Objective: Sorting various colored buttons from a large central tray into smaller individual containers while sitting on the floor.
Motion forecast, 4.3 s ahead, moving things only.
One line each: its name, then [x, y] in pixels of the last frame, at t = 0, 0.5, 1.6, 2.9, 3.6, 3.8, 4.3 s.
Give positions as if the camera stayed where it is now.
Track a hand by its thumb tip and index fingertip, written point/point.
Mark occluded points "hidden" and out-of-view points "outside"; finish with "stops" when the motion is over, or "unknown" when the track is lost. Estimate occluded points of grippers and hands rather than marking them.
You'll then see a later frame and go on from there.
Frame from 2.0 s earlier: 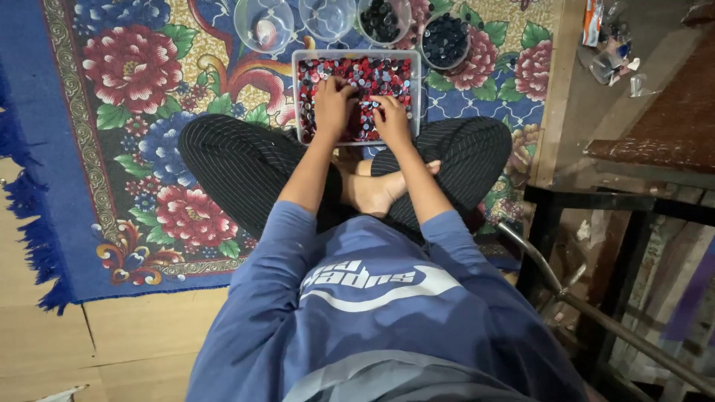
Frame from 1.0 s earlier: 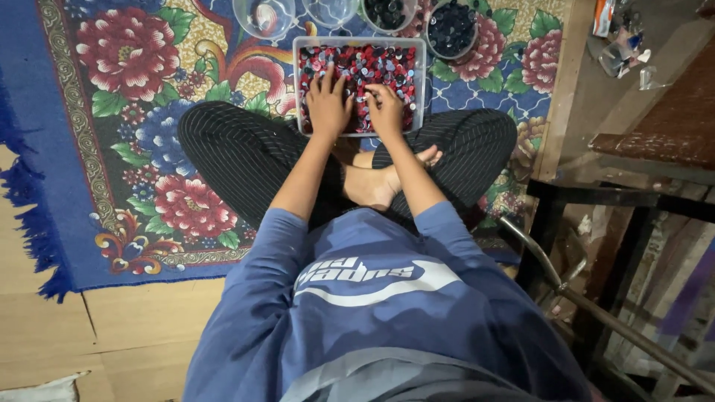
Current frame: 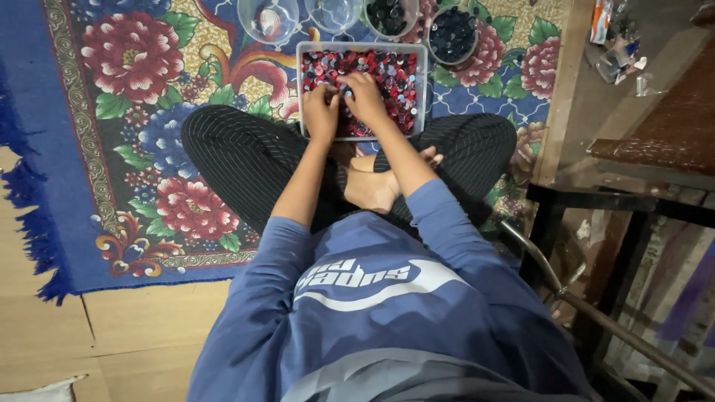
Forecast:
left hand: [337, 98]/[333, 91] [337, 93]/[336, 87] [349, 103]/[344, 90] [329, 91]/[327, 84] [343, 123]/[326, 92] [344, 126]/[328, 95] [368, 134]/[364, 94]
right hand: [349, 98]/[339, 79] [372, 105]/[363, 97] [395, 50]/[396, 43] [395, 44]/[398, 38] [386, 106]/[381, 100] [387, 108]/[383, 99] [389, 100]/[388, 91]

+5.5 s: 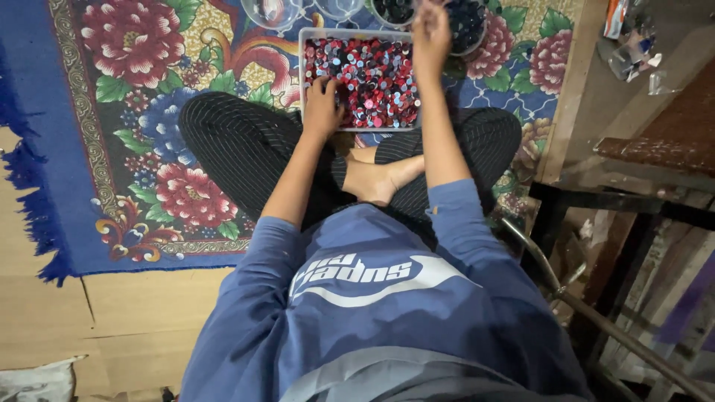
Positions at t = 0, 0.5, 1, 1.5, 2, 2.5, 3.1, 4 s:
left hand: [339, 107]/[337, 81] [344, 88]/[349, 64] [337, 91]/[341, 84] [363, 65]/[364, 53] [356, 101]/[346, 74] [350, 99]/[350, 82] [347, 94]/[347, 88] [361, 101]/[358, 95]
right hand: [416, 17]/[421, 4] [391, 95]/[389, 82] [379, 93]/[375, 82] [379, 96]/[376, 83] [368, 105]/[380, 73] [374, 99]/[377, 80] [381, 96]/[380, 86] [367, 101]/[366, 95]

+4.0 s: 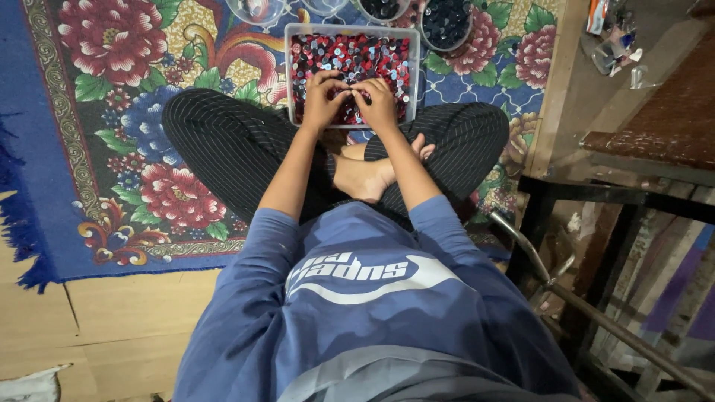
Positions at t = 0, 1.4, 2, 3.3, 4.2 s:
left hand: [348, 94]/[346, 88] [349, 108]/[326, 69] [353, 102]/[340, 78] [314, 85]/[315, 65] [348, 93]/[339, 80]
right hand: [354, 94]/[354, 88] [359, 103]/[383, 69] [357, 86]/[363, 72] [370, 83]/[368, 66] [346, 90]/[345, 81]

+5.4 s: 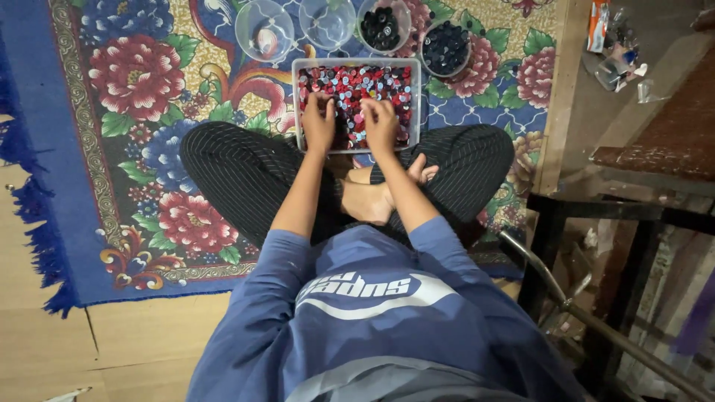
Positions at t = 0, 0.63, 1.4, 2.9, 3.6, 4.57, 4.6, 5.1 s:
dark button: [363, 102] [349, 104] [365, 110] [355, 116] hidden hidden hidden hidden
left hand: [332, 100]/[327, 97] [351, 112]/[346, 110] [356, 80]/[356, 65] [357, 127]/[357, 118] [344, 118]/[339, 101] [348, 149]/[349, 139] [347, 149]/[349, 139] [326, 114]/[320, 99]
right hand: [362, 106]/[361, 103] [356, 109]/[352, 97] [366, 115]/[365, 109] [356, 120]/[356, 114] [396, 77]/[398, 63] [385, 120]/[381, 109] [383, 122]/[380, 110] [378, 123]/[374, 114]

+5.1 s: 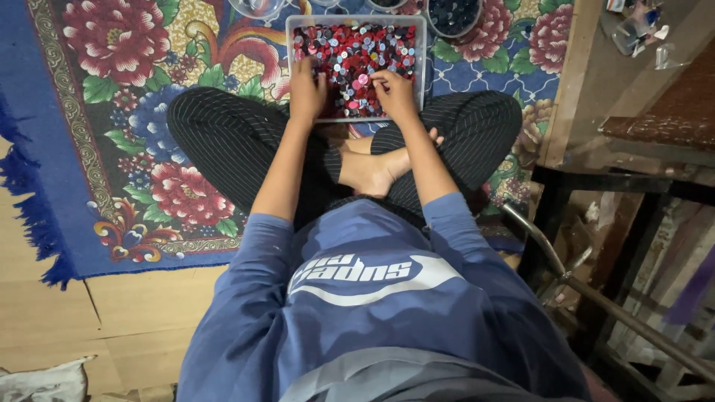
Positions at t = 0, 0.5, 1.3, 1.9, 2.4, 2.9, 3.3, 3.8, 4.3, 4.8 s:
left hand: [321, 76]/[313, 58] [371, 106]/[364, 77] [346, 69]/[313, 39] [337, 94]/[332, 84] [333, 86]/[334, 73] [347, 86]/[343, 83] [329, 72]/[326, 69] [323, 75]/[319, 61] [344, 88]/[332, 68] [352, 112]/[328, 73]
right hand: [376, 86]/[372, 75] [385, 78]/[377, 69] [386, 76]/[380, 67] [389, 73]/[388, 59] [389, 75]/[387, 62] [366, 101]/[362, 72] [391, 78]/[382, 61] [336, 89]/[323, 66] [390, 89]/[385, 72] [359, 100]/[375, 77]

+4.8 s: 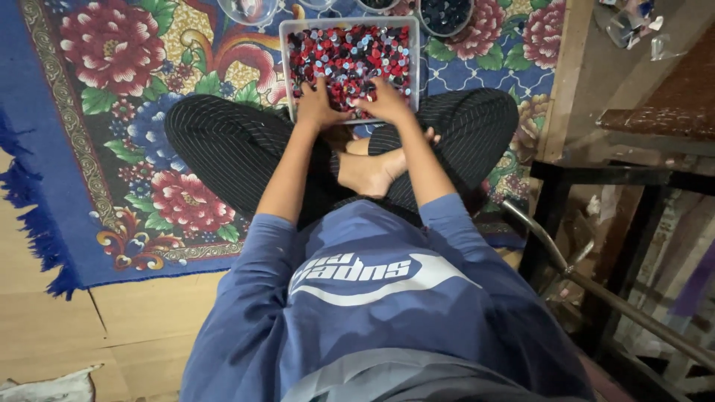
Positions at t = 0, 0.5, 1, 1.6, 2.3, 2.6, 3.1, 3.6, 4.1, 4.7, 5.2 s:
pink button: hidden hidden hidden hidden hidden hidden [364, 92] [360, 89] [350, 33] outside hidden
left hand: [349, 115]/[324, 77] [332, 86]/[328, 63] [314, 78]/[312, 65] [315, 74]/[312, 75] [334, 101]/[329, 94] [333, 95]/[327, 89] [333, 95]/[334, 90] [323, 28]/[309, 7] [330, 96]/[329, 75] [333, 91]/[326, 82] [341, 87]/[335, 72]
right hand: [356, 104]/[371, 80] [362, 83]/[365, 65] [381, 76]/[384, 61] [372, 90]/[370, 72] [376, 93]/[375, 80] [361, 112]/[362, 99] [364, 95]/[362, 90] [362, 92]/[359, 85] [350, 33]/[349, 24] [349, 87]/[351, 65] [362, 82]/[355, 73]

